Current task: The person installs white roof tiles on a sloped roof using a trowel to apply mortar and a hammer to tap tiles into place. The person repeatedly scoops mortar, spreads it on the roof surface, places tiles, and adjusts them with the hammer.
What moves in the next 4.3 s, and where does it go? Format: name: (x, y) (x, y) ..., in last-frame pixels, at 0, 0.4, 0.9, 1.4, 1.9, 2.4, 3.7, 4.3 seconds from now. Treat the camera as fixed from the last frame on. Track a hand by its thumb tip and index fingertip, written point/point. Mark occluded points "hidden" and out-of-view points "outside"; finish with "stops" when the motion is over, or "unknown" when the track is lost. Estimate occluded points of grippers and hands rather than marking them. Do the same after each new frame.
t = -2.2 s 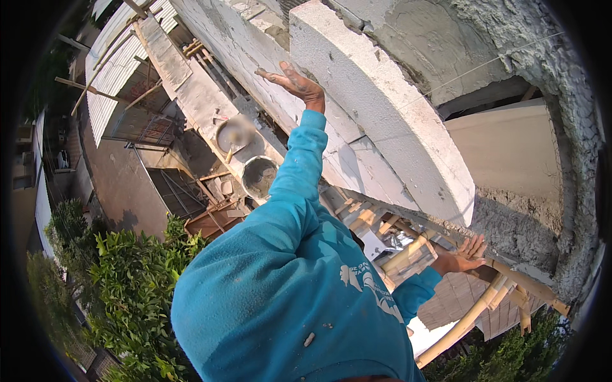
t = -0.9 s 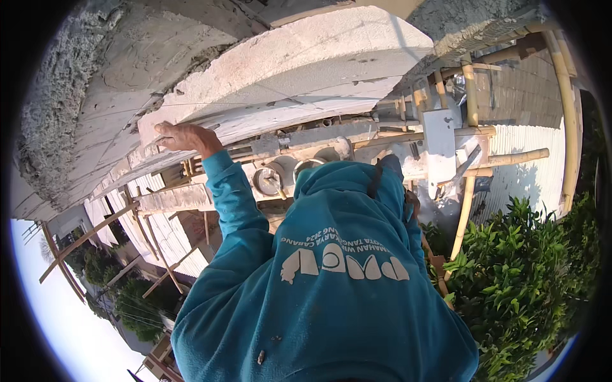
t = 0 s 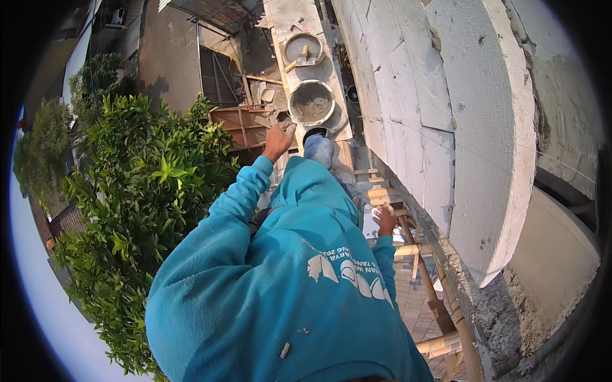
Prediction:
mortar bucket: (312, 103) (312, 103) (309, 114) (328, 104) (363, 150) (383, 199) (462, 167) hidden
left hand: (295, 127)/(292, 125) (306, 133)/(299, 133) (295, 125)/(295, 129) (316, 113)/(312, 117) (346, 150)/(345, 150) (356, 157)/(352, 157) (259, 126)/(254, 122) (244, 146)/(239, 142)
right hand: (384, 207)/(382, 204) (367, 159)/(368, 157) (371, 168)/(371, 169) (361, 161)/(361, 160) (368, 180)/(360, 179) (374, 215)/(368, 213) (469, 186)/(471, 194) (459, 201)/(456, 199)

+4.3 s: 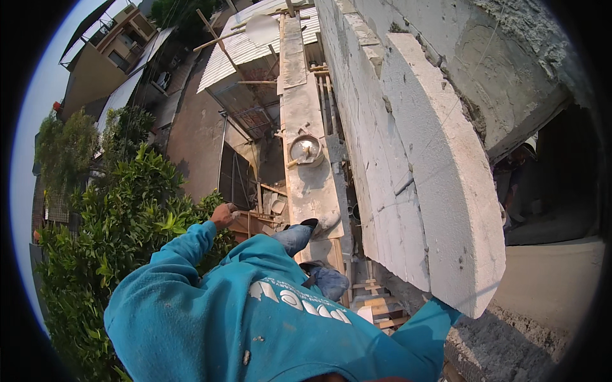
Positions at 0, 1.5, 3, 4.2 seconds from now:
red claw hammer: hidden (306, 118) (342, 110) (368, 82)
left hand: (238, 213)/(235, 210) (335, 175)/(334, 175) (321, 122)/(320, 121) (393, 86)/(400, 66)
right hand: (453, 276)/(449, 276) (322, 148)/(326, 146) (339, 168)/(351, 172) (368, 162)/(385, 176)

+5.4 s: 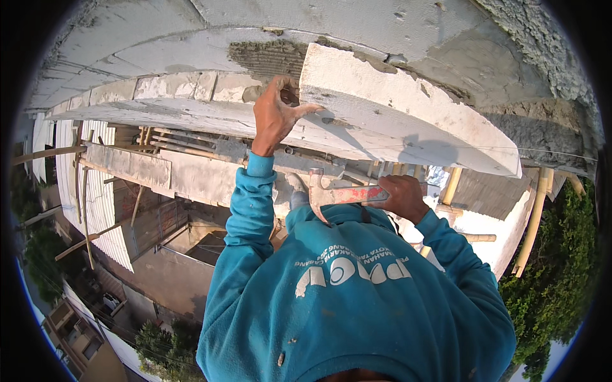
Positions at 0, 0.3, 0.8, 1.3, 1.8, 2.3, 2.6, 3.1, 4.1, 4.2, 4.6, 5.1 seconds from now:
red claw hammer: (342, 195) (351, 159) (339, 174) (344, 172) (358, 178) (379, 165) (374, 187) (380, 180) (372, 183) (375, 186) (420, 194) (414, 159)
left hand: (319, 107)/(295, 86) (318, 106)/(294, 87) (318, 105)/(291, 89) (313, 105)/(286, 92) (310, 107)/(275, 82) (353, 92)/(272, 91) (356, 89)/(273, 85) (357, 86)/(276, 84) (350, 90)/(296, 60) (334, 105)/(310, 59) (342, 112)/(295, 86) (371, 89)/(356, 80)
right hand: (370, 197)/(385, 180) (370, 185)/(385, 169) (360, 192)/(375, 171) (368, 176)/(387, 161) (382, 200)/(387, 183) (399, 184)/(406, 170) (399, 189)/(405, 174) (398, 196)/(405, 182) (380, 210)/(387, 202) (377, 216)/(384, 209) (400, 206)/(393, 204) (393, 171)/(392, 163)

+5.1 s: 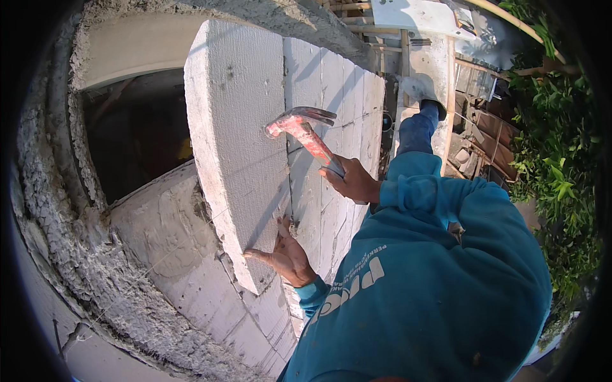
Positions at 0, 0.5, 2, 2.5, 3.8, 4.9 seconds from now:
red claw hammer: (308, 138) (311, 143) (362, 144) (386, 101) (348, 147) (352, 170)
left hand: (248, 249)/(256, 226) (249, 249)/(256, 230) (256, 256)/(283, 237) (268, 268)/(295, 244) (261, 262)/(276, 275) (255, 263)/(268, 257)
right hand: (323, 174)/(321, 162) (324, 171)/(323, 158) (389, 130)/(380, 119) (404, 93)/(402, 83) (363, 139)/(354, 128) (358, 153)/(344, 150)

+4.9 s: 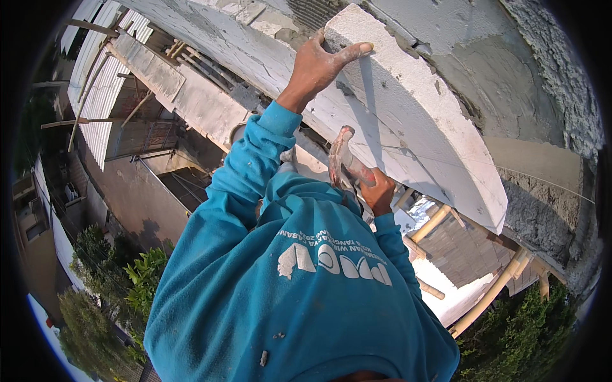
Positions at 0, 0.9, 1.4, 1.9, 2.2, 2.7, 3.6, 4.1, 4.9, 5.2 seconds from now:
red claw hammer: (350, 162) (357, 173) (289, 132) (235, 91) (204, 114) (189, 216) (157, 67) (196, 13) stops
left hand: (368, 57)/(340, 43) (309, 134)/(301, 129) (296, 142)/(300, 154) (250, 93)/(262, 92) (212, 109)/(219, 106) (200, 215)/(202, 218) (154, 73)/(146, 66) (193, 8)/(198, 2) (189, 9)/(204, 3) (189, 9)/(204, 1)
right hand: (361, 179)/(370, 171) (358, 194)/(366, 195) (301, 161)/(310, 151) (248, 117)/(257, 102) (248, 43)/(252, 29) (237, 33)/(241, 13) (238, 32)/(236, 16) (241, 37)/(241, 26) (243, 44)/(241, 30) (239, 36)/(236, 23)

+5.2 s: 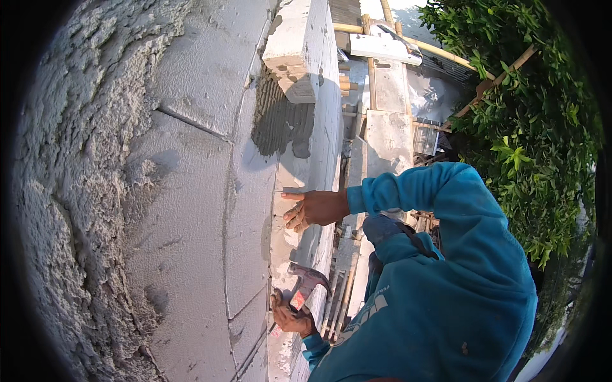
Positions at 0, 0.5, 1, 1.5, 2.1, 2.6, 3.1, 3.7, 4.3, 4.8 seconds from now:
red claw hammer: (300, 296) (293, 298) (286, 334) (262, 358) (257, 346) (252, 343) (247, 340) (270, 321) (261, 330) (239, 350)
wooden-handled mortar trowel: (405, 181) (405, 181) (405, 181) (403, 186) (391, 211) (396, 210) (395, 212) (407, 206) (405, 213) (399, 213)
left hand: (303, 301)/(285, 295) (294, 302)/(274, 297) (273, 330)/(257, 329) (273, 351)/(248, 353) (262, 339)/(239, 339) unknown
right hand: (313, 220)/(300, 234) (331, 237)/(323, 239) (408, 202)/(408, 197) (409, 185)/(409, 180) (394, 229)/(400, 225) (405, 230)/(407, 225) (410, 234)/(409, 226) (421, 230)/(423, 220) (424, 234)/(422, 225) (416, 235)/(415, 225)

